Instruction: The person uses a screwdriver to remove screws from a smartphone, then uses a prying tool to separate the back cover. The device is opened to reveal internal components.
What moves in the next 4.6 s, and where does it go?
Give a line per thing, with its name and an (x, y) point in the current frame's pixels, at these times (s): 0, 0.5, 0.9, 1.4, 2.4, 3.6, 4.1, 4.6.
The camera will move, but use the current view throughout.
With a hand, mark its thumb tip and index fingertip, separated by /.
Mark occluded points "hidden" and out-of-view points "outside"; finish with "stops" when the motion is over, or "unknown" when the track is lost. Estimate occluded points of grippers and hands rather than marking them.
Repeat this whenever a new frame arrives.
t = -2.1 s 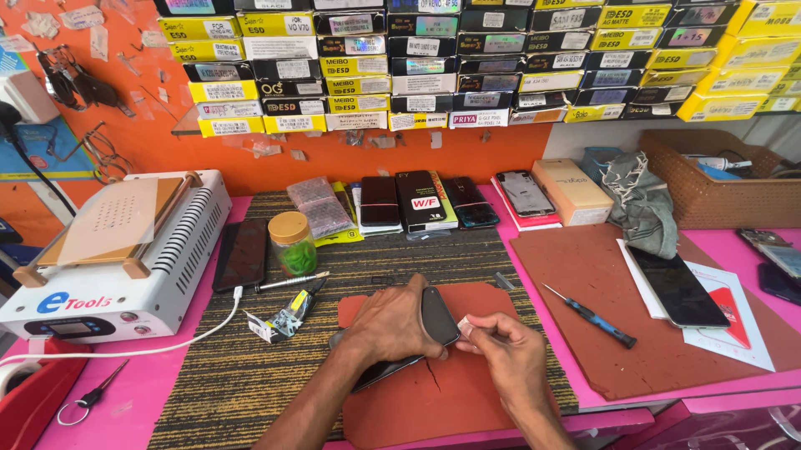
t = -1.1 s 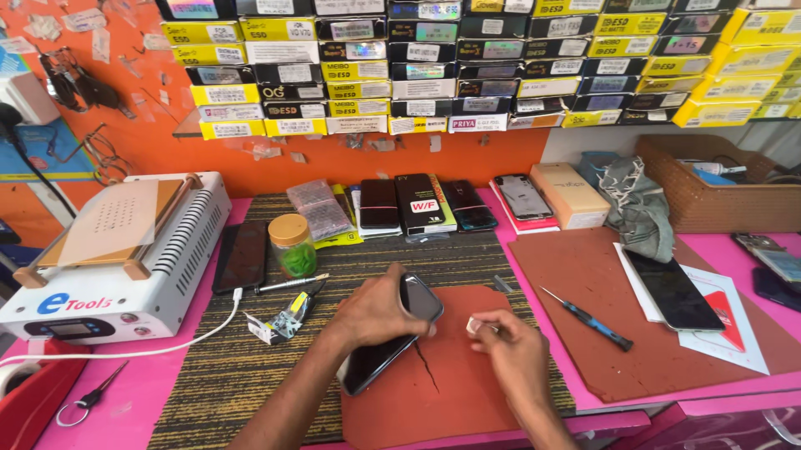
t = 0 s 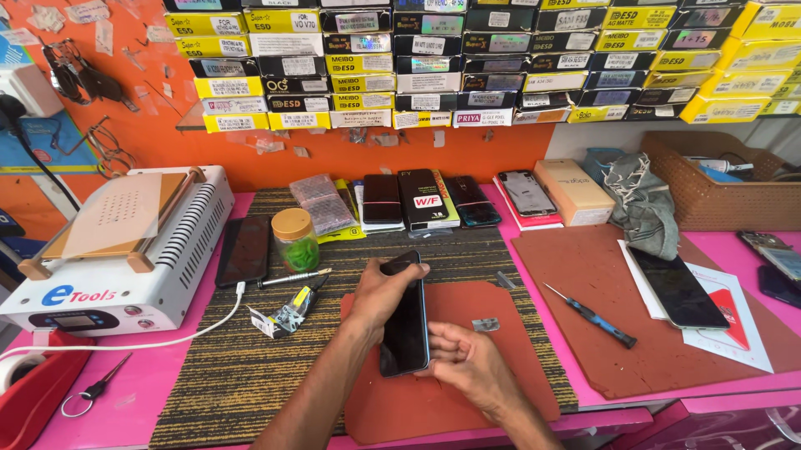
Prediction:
smartphone body: (404, 318) (407, 316) (388, 321) (377, 320) (357, 331) (432, 319) (431, 303) (414, 304)
phone back cover: hidden hidden (414, 318) (409, 317) (380, 329) (412, 359) stops
left hand: (424, 267)/(398, 263) (420, 264)/(395, 266) (399, 261)/(405, 272) (376, 257)/(401, 277) (380, 293)/(381, 299) (437, 334)/(443, 314) (409, 313)/(413, 304) (400, 304)/(422, 277)
right hand: (428, 363)/(417, 322) (430, 359)/(428, 322) (441, 358)/(434, 317) (444, 354)/(426, 314) (440, 328)/(438, 322) (455, 342)/(461, 338) (440, 359)/(443, 352) (441, 363)/(433, 356)

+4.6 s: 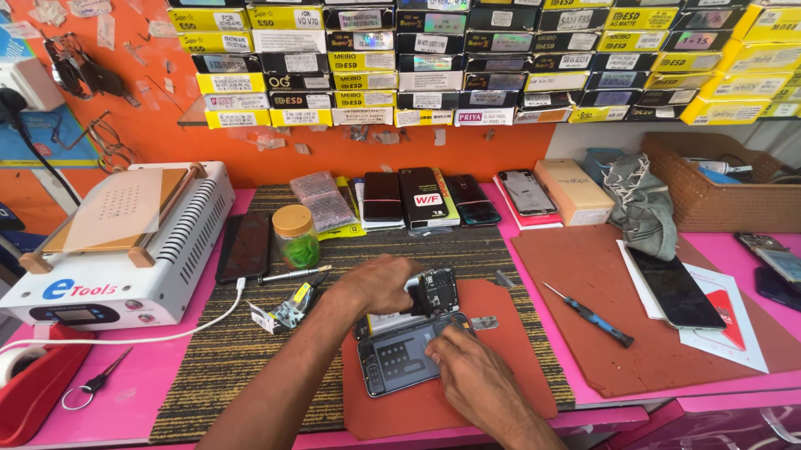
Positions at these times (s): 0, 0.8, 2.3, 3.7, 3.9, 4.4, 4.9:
smartphone body: (413, 302) (423, 303) (405, 308) (400, 319) (401, 317) (412, 336) (418, 339)
phone back cover: (411, 355) (420, 356) (420, 356) (412, 285) (411, 262) (394, 267) (394, 267)
left hand: (399, 302)/(421, 276) (429, 309)/(423, 310) (378, 277)/(378, 274) (367, 319)/(357, 309) (378, 286)/(368, 280) (369, 282)/(356, 279) (262, 283)/(264, 274)
right hand: (440, 361)/(431, 354) (486, 314)/(482, 306) (492, 313)/(487, 308) (450, 323)/(435, 267) (429, 340)/(421, 282) (441, 345)/(432, 286) (439, 295)/(439, 261)

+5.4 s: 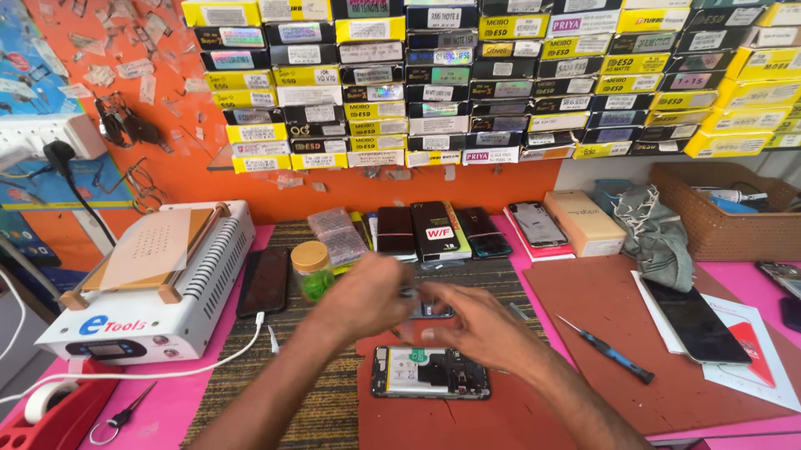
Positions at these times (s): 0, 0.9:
thin silver screwdriver: (361, 317) (447, 330)
left hand: (404, 301)/(404, 289) (413, 388)/(400, 338)
right hand: (430, 330)/(425, 287) (447, 323)/(460, 286)

